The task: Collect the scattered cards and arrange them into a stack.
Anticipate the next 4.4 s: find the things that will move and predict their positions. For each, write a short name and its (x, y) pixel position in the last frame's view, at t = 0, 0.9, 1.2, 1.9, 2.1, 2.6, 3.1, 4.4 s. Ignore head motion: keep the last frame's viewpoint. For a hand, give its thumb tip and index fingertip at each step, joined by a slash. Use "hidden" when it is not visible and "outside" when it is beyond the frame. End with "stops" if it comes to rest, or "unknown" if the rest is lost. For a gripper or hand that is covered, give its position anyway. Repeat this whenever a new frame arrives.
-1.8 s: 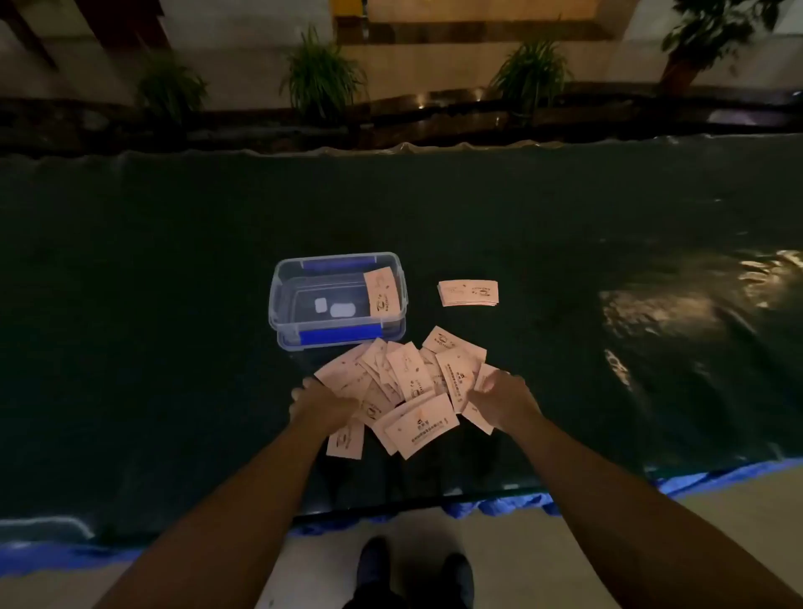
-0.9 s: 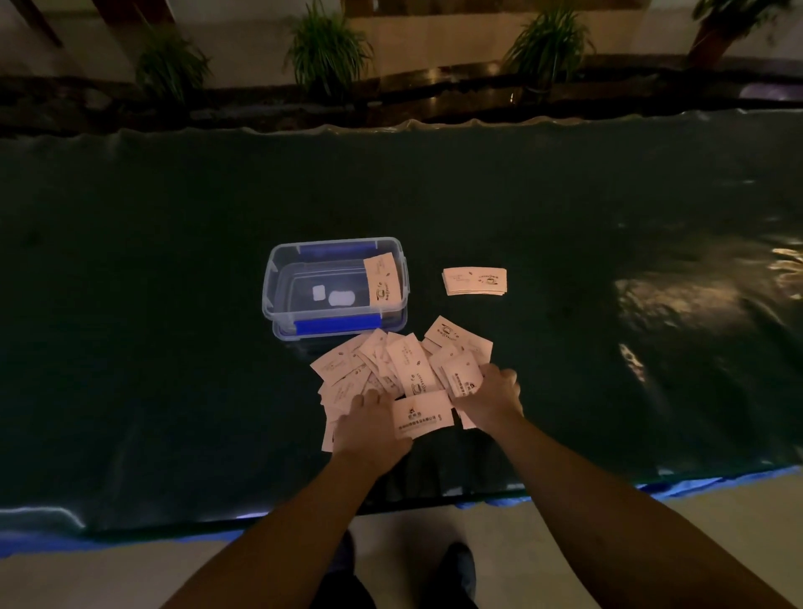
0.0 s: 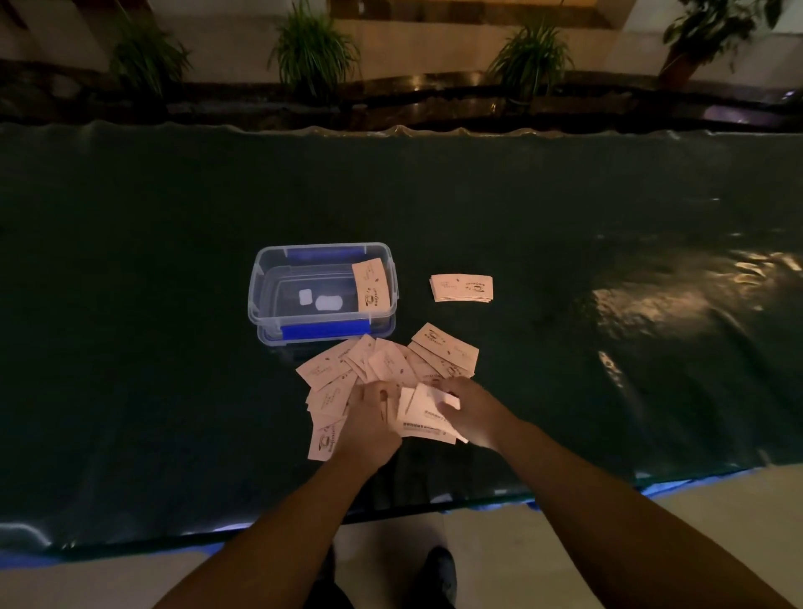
large bunch of pink cards: (420, 404) (407, 381) (397, 378) (450, 373) (482, 381) (500, 393) (485, 388) (486, 394)
left hand: (402, 420)/(390, 385) (384, 384)/(390, 389) (390, 385)/(395, 386) (426, 369)/(427, 353) (432, 367)/(437, 335) (437, 370)/(441, 332) (440, 381)/(450, 339) (451, 387)/(419, 385)
right hand: (439, 402)/(435, 386) (425, 378)/(423, 363) (407, 376)/(410, 371) (459, 368)/(464, 361) (485, 373)/(492, 367) (504, 383)/(511, 380) (490, 383)/(493, 379) (490, 391)/(489, 385)

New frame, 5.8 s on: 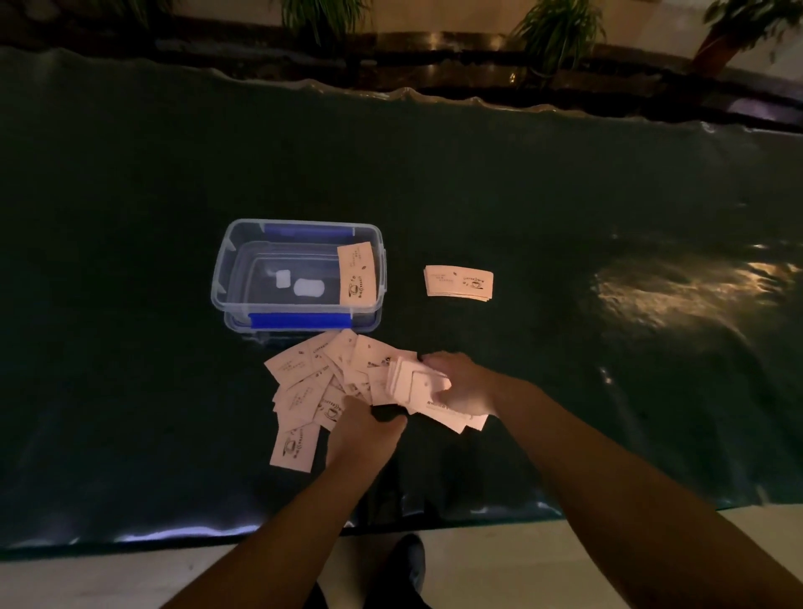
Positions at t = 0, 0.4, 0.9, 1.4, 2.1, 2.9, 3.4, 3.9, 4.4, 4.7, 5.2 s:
large bunch of pink cards: (429, 392) (426, 406) (428, 377) (399, 375) (383, 387) (394, 407) (406, 405) (391, 392) (402, 387) (410, 383) (412, 395)
left hand: (401, 416)/(381, 412) (406, 427)/(395, 396) (388, 425)/(373, 400) (395, 396)/(378, 378) (371, 388)/(355, 379) (391, 398)/(378, 368) (326, 398)/(282, 350) (319, 418)/(305, 373) (364, 397)/(325, 359) (360, 399)/(326, 356) (361, 423)/(367, 368)
right hand: (437, 395)/(421, 362) (436, 413)/(428, 370) (425, 381)/(426, 360) (399, 380)/(398, 341) (374, 389)/(375, 341) (382, 404)/(402, 368) (398, 405)/(414, 372) (380, 394)/(389, 355) (393, 391)/(398, 351) (403, 388)/(408, 347) (406, 408)/(404, 362)

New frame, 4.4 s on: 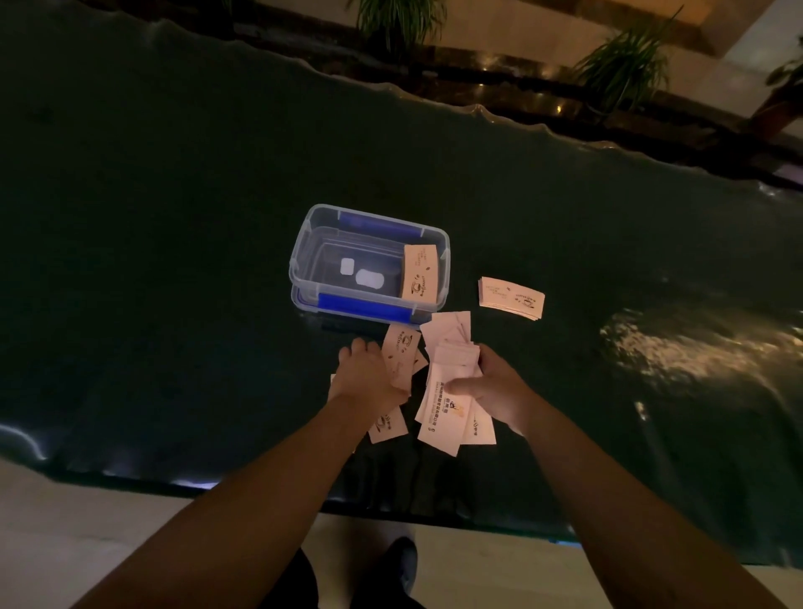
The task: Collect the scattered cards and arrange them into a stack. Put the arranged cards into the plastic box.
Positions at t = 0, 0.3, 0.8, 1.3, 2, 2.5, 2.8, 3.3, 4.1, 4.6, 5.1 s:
large bunch of pink cards: (452, 387) (459, 384) (457, 396) (432, 398) (443, 409) (399, 412) (386, 414) (368, 406) (340, 397) (354, 324) (499, 303)
left hand: (410, 390)/(376, 348) (406, 392)/(376, 345) (405, 415)/(416, 364) (437, 430)/(431, 412) (380, 421)/(349, 376) (367, 417)/(359, 376) (366, 427)/(371, 398) (326, 410)/(328, 379) (343, 372)/(348, 385) (348, 308)/(365, 312) (511, 310)/(501, 299)
right hand: (444, 389)/(451, 352) (454, 388)/(460, 350) (452, 407)/(452, 363) (429, 410)/(436, 359) (443, 398)/(449, 379) (409, 400)/(402, 394) (397, 391)/(397, 391) (376, 398)/(389, 389) (343, 393)/(351, 371) (353, 328)/(367, 309) (563, 319)/(537, 309)

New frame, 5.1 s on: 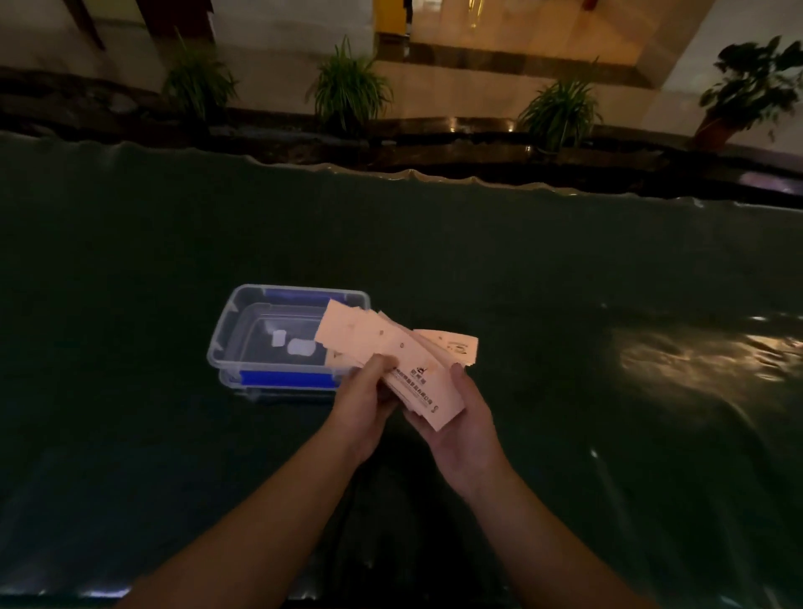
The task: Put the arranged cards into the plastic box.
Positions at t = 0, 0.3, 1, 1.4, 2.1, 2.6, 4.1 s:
large bunch of pink cards: (391, 362) (459, 371) (450, 338) (444, 341) (444, 361) (438, 397) (417, 393)
left hand: (403, 367)/(400, 355) (469, 388)/(442, 360) (429, 327)/(415, 329) (423, 325)/(415, 338) (439, 350)/(419, 338) (453, 386)/(442, 375) (432, 429)/(422, 359)
right hand: (443, 371)/(434, 361) (492, 380)/(493, 363) (464, 328)/(477, 325) (453, 328)/(469, 335) (460, 365)/(459, 366) (445, 424)/(439, 395) (411, 430)/(431, 363)

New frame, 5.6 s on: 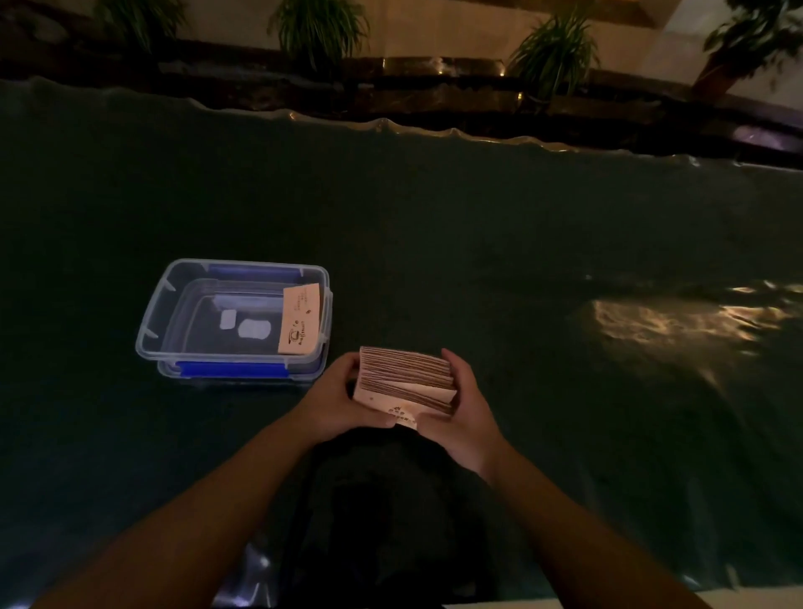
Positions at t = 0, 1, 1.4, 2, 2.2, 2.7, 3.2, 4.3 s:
large bunch of pink cards: (405, 385) (395, 400) (399, 400) (398, 400) (398, 399) (398, 385) (326, 308) (237, 312)
left hand: (394, 427)/(378, 361) (381, 434)/(370, 364) (383, 430)/(371, 365) (381, 428)/(367, 367) (380, 431)/(366, 368) (382, 422)/(375, 361) (312, 309)/(313, 283) (237, 299)/(240, 298)
right hand: (417, 428)/(438, 355) (413, 439)/(429, 362) (415, 433)/(438, 365) (413, 429)/(430, 377) (412, 430)/(429, 378) (409, 436)/(415, 377) (336, 332)/(366, 288) (226, 307)/(239, 315)

